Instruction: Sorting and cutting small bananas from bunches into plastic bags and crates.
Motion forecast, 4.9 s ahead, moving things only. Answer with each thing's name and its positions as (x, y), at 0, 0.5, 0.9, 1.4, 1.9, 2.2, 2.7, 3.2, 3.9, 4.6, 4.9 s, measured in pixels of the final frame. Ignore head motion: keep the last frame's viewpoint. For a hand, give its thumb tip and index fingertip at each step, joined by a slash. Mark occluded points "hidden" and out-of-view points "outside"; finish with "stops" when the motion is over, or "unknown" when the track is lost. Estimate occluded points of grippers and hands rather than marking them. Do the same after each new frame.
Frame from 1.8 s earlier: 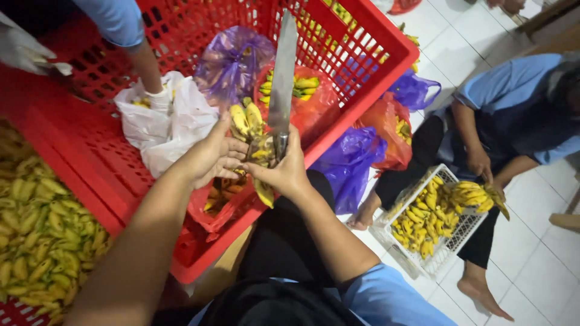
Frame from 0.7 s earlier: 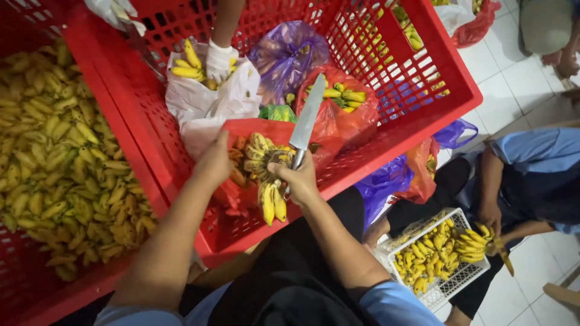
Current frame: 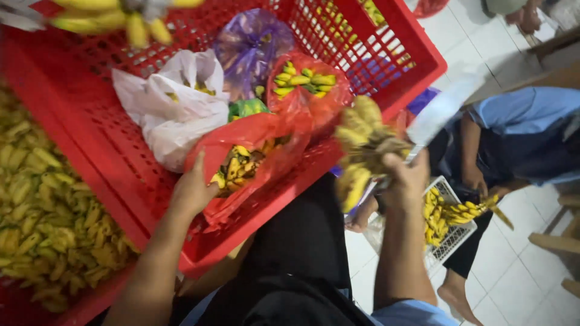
large kitchen knife: (437, 116) (453, 155) (434, 130) (352, 187) (435, 145) (418, 122) (370, 147) (380, 192) (431, 147) (366, 181) (363, 175)
scraggly banana bunch with brown stalk: (370, 149) (406, 168) (402, 138) (334, 215) (394, 151) (405, 127) (333, 155) (346, 192) (392, 143) (330, 186) (338, 180)
left hand: (216, 186)/(201, 155) (277, 196)/(266, 170) (285, 209)/(277, 183) (283, 207)/(276, 182) (283, 209)/(274, 185) (280, 212)/(272, 187) (282, 210)/(274, 187) (283, 207)/(274, 185) (281, 209)/(272, 187) (284, 208)/(275, 186) (286, 207)/(277, 183)
right hand: (380, 154)/(404, 139) (414, 155)/(429, 160) (399, 140)/(416, 135) (338, 213)/(344, 206) (398, 153)/(409, 155) (391, 132)/(412, 130) (343, 150)/(347, 149) (357, 186)/(362, 192) (399, 143)/(404, 144) (339, 179)/(346, 188) (347, 179)/(350, 180)

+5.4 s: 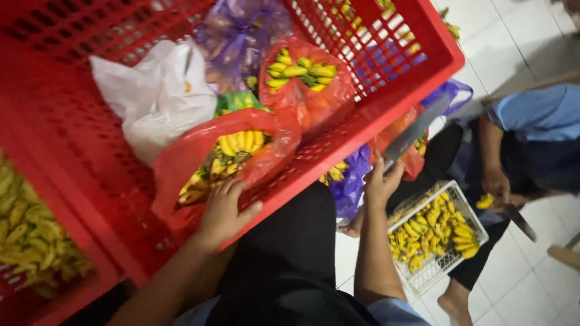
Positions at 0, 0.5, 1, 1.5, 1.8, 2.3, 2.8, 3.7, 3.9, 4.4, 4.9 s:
large kitchen knife: (411, 134) (244, 125) (247, 121) (243, 124) (240, 122) (238, 125) (239, 127) (240, 128) (239, 128) (246, 124) (288, 136)
fan-shaped yellow banana bunch: hidden hidden hidden hidden hidden hidden hidden hidden hidden (237, 165) (172, 207)
red plastic bag of ripe bananas: (225, 161) (221, 160) (227, 159) (221, 162) (224, 162) (220, 165) (223, 166) (219, 157) (221, 160) (218, 166) (206, 170)
left hand: (261, 207)/(247, 182) (200, 174)/(199, 168) (223, 171)/(222, 169) (239, 192)/(244, 180) (242, 159)/(245, 160) (243, 161)/(241, 163) (240, 156)/(241, 160) (250, 150)/(253, 152) (234, 163)/(253, 155) (221, 172)/(220, 152) (146, 213)/(133, 190)
right hand: (381, 160)/(389, 155) (278, 145)/(276, 132) (282, 142)/(278, 130) (277, 142)/(275, 130) (276, 139)/(273, 129) (273, 140)/(272, 130) (275, 144)/(275, 133) (278, 145)/(278, 135) (278, 146)/(277, 137) (283, 148)/(283, 139) (288, 161)/(296, 156)

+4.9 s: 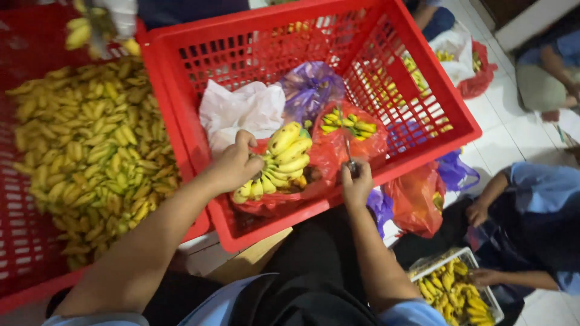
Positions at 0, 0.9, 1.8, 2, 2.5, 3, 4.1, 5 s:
large kitchen knife: (348, 147) (238, 157) (233, 218) (231, 213) (305, 184) (252, 181) (206, 175) (257, 162)
fan-shaped yellow banana bunch: (277, 163) (170, 179) (169, 235) (168, 237) (174, 234) (182, 225) stops
left hand: (260, 162)/(253, 146) (159, 203)/(140, 192) (192, 264)/(185, 258) (190, 265)/(184, 259) (198, 264)/(184, 251) (196, 262)/(178, 260) (191, 236)/(194, 235) (190, 237)/(194, 237)
right hand: (343, 167)/(351, 163) (245, 195)/(248, 191) (270, 216)/(266, 205) (268, 212)/(262, 201) (311, 195)/(317, 186) (275, 215)/(278, 204) (217, 231)/(232, 208) (262, 203)/(271, 193)

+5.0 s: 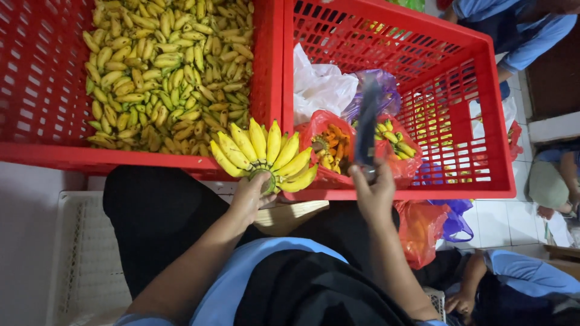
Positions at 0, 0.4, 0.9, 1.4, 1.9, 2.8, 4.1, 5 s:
large kitchen knife: (366, 129) (305, 157) (291, 163) (285, 164) (294, 158) (268, 113) (247, 88) (253, 56)
fan-shaped yellow banana bunch: (263, 158) (264, 152) (265, 146) (267, 151) (268, 142) (261, 99) (253, 91) (237, 95)
left hand: (270, 171)/(261, 175) (273, 158)/(268, 172) (256, 141)/(277, 162) (264, 191)/(249, 181) (271, 172)/(265, 142) (258, 126)/(240, 101) (252, 119)/(237, 97) (238, 118)/(219, 98)
right hand: (353, 167)/(364, 162) (321, 196)/(320, 185) (305, 202)/(312, 196) (299, 203)/(305, 196) (304, 199)/(308, 191) (290, 156)/(302, 151) (277, 133)/(281, 129) (276, 130)/(283, 120)

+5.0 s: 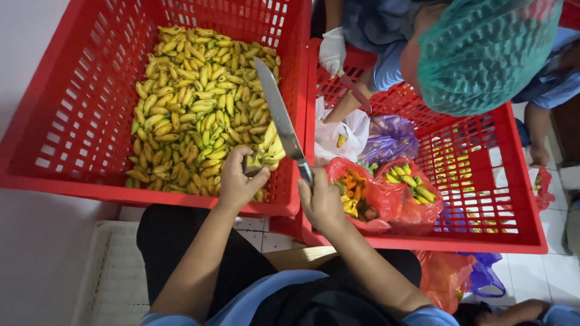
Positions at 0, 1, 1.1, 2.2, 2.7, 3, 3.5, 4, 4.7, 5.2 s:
large kitchen knife: (283, 120) (304, 113) (272, 137) (250, 147) (297, 101) (252, 149) (245, 148) (344, 125) (289, 134) (260, 146)
fan-shaped yellow banana bunch: (266, 150) (259, 145) (260, 146) (258, 144) (257, 147) (259, 149) (255, 147) (249, 150) (251, 152) (253, 156)
left hand: (267, 171)/(251, 153) (256, 167)/(240, 155) (259, 167)/(241, 156) (260, 174)/(240, 158) (258, 172)/(239, 157) (259, 178)/(241, 162) (257, 172)/(238, 159) (252, 175)/(235, 162) (249, 174)/(231, 158) (247, 171)/(233, 161)
right hand: (300, 183)/(307, 173) (306, 179)/(316, 168) (282, 184)/(288, 177) (275, 192)/(285, 186) (303, 168)/(313, 153) (274, 194)/(282, 189) (272, 192)/(280, 187) (310, 185)/(312, 173) (290, 186)/(290, 192) (279, 189)/(286, 181)

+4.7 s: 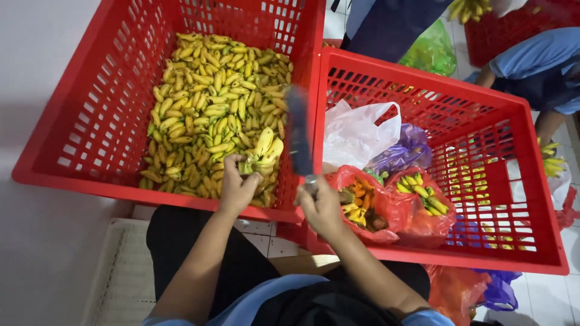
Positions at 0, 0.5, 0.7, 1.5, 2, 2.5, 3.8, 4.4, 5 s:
large kitchen knife: (300, 138) (271, 149) (390, 166) (272, 150) (339, 137) (247, 104) (270, 171) (299, 155) (306, 115)
fan-shaped yellow banana bunch: (262, 154) (264, 158) (263, 152) (262, 163) (267, 166) (272, 171) (258, 177) (264, 176) (266, 172)
left hand: (260, 176)/(243, 159) (258, 173)/(244, 162) (255, 171)/(242, 159) (261, 184)/(244, 170) (261, 192)/(249, 178) (264, 198)/(251, 183) (259, 198)/(239, 184) (262, 196)/(242, 184) (257, 190)/(240, 177)
right hand: (299, 189)/(299, 195) (288, 192)/(296, 184) (328, 198)/(337, 177) (290, 196)/(296, 190) (323, 189)/(321, 182) (274, 144)/(281, 134) (291, 208)/(290, 197) (311, 199)/(313, 189) (304, 154)/(307, 158)

